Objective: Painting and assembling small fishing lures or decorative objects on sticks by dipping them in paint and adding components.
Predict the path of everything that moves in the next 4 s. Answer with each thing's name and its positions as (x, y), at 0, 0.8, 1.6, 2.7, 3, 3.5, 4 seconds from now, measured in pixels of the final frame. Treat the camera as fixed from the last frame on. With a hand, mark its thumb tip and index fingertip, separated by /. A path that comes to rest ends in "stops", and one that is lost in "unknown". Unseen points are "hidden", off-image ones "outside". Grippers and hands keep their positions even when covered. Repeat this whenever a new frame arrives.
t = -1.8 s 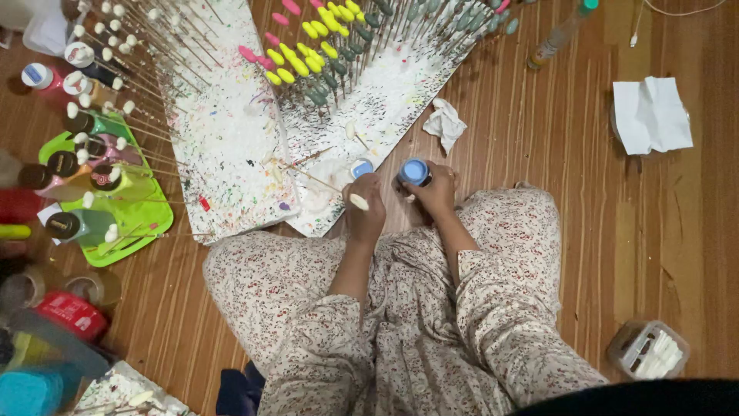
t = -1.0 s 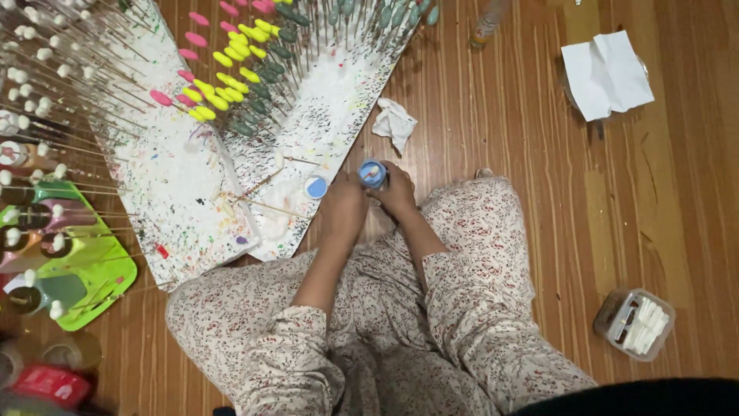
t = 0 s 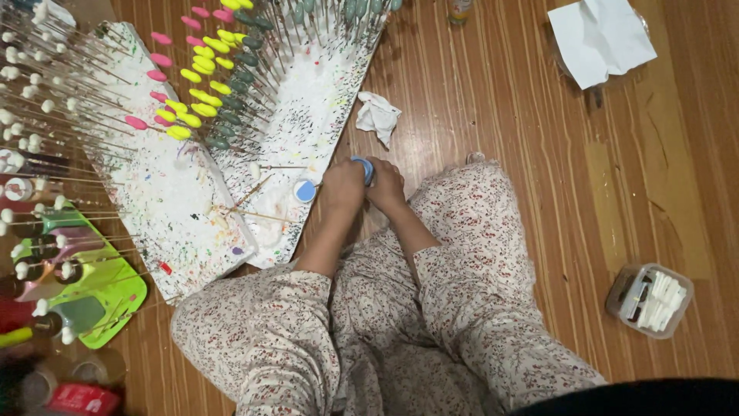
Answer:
left hand: (349, 173)/(354, 179) (339, 186)/(336, 184) (336, 188)/(335, 184) (342, 194)/(344, 183) (343, 195)/(345, 184) (344, 194)/(349, 192) (344, 199)/(347, 183)

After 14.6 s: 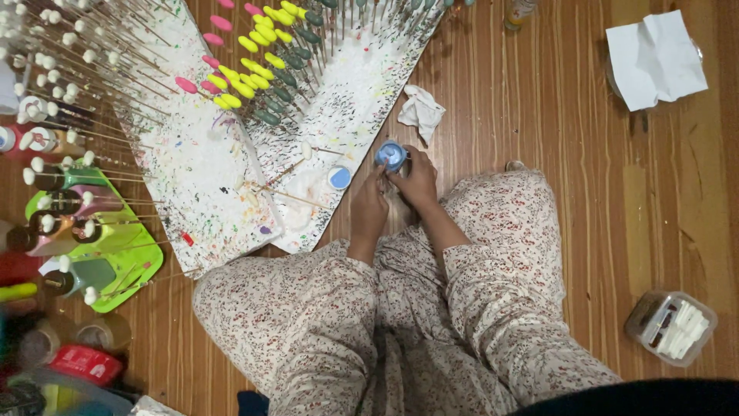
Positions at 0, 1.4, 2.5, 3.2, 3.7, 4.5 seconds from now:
oval lure on a wooden stick: (387, 163) (389, 164) (389, 166) (409, 175) stops
small jar of blue paint: (393, 157) (393, 158) (373, 154) stops
left hand: (375, 188)/(379, 169) (375, 190)/(381, 170) (370, 170)/(375, 174) (340, 165)/(335, 158) (340, 163)/(343, 167) (338, 164)/(342, 168)
right hand: (388, 175)/(404, 147) (394, 176)/(408, 146) (393, 162)/(395, 156) (413, 164)/(405, 160) (413, 166)/(405, 162) (410, 181)/(409, 180)

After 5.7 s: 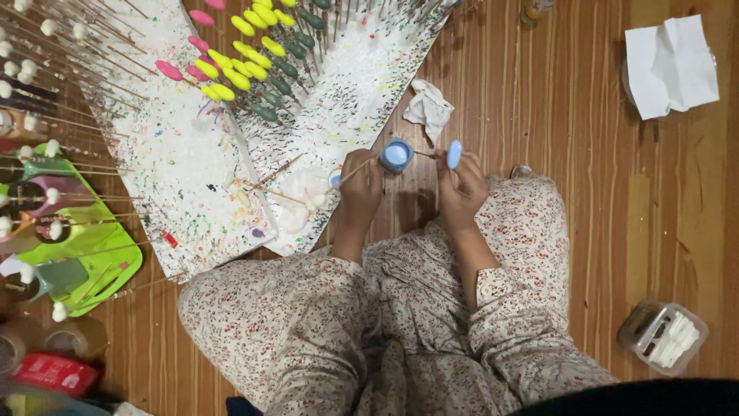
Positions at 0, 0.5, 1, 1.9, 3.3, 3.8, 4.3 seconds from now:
oval lure on a wooden stick: (439, 156) (434, 156) (433, 156) (418, 174) stops
long skewer with a white lure tip: (350, 174) (373, 154) (377, 154) (332, 196) (334, 205) stops
left hand: (373, 157)/(380, 155) (386, 160)/(391, 162) (393, 159)/(391, 170) (376, 189)/(385, 187) (381, 193)/(389, 191) stops
right hand: (439, 159)/(437, 155) (432, 157)/(433, 154) (430, 157)/(430, 154) (418, 181)/(417, 180) stops

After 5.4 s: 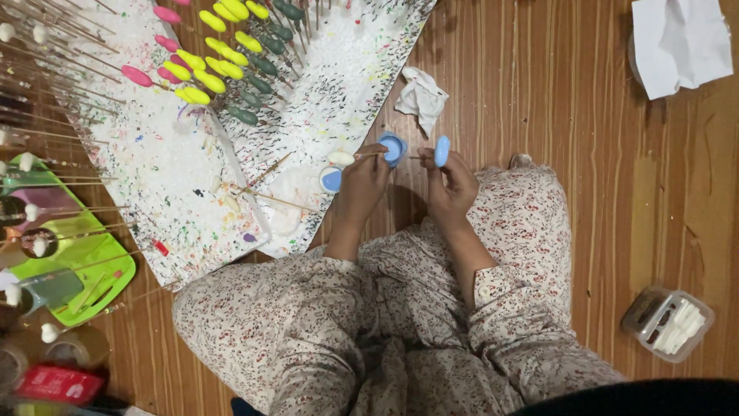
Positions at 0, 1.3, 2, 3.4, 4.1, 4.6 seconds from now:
oval lure on a wooden stick: (431, 155) (419, 167) (420, 168) (420, 172) (419, 172) (430, 161)
long skewer with a white lure tip: (363, 156) (317, 183) (319, 185) (309, 193) (301, 207) (305, 209)
left hand: (380, 159)/(385, 159) (356, 174)/(364, 173) (362, 178)/(370, 177) (344, 183)/(353, 179) (350, 195)/(358, 195) (346, 171)/(356, 170)
right hand: (429, 158)/(425, 162) (413, 168)/(412, 169) (416, 171)/(413, 173) (413, 174)/(412, 173) (417, 172)/(412, 172) (427, 160)/(421, 157)

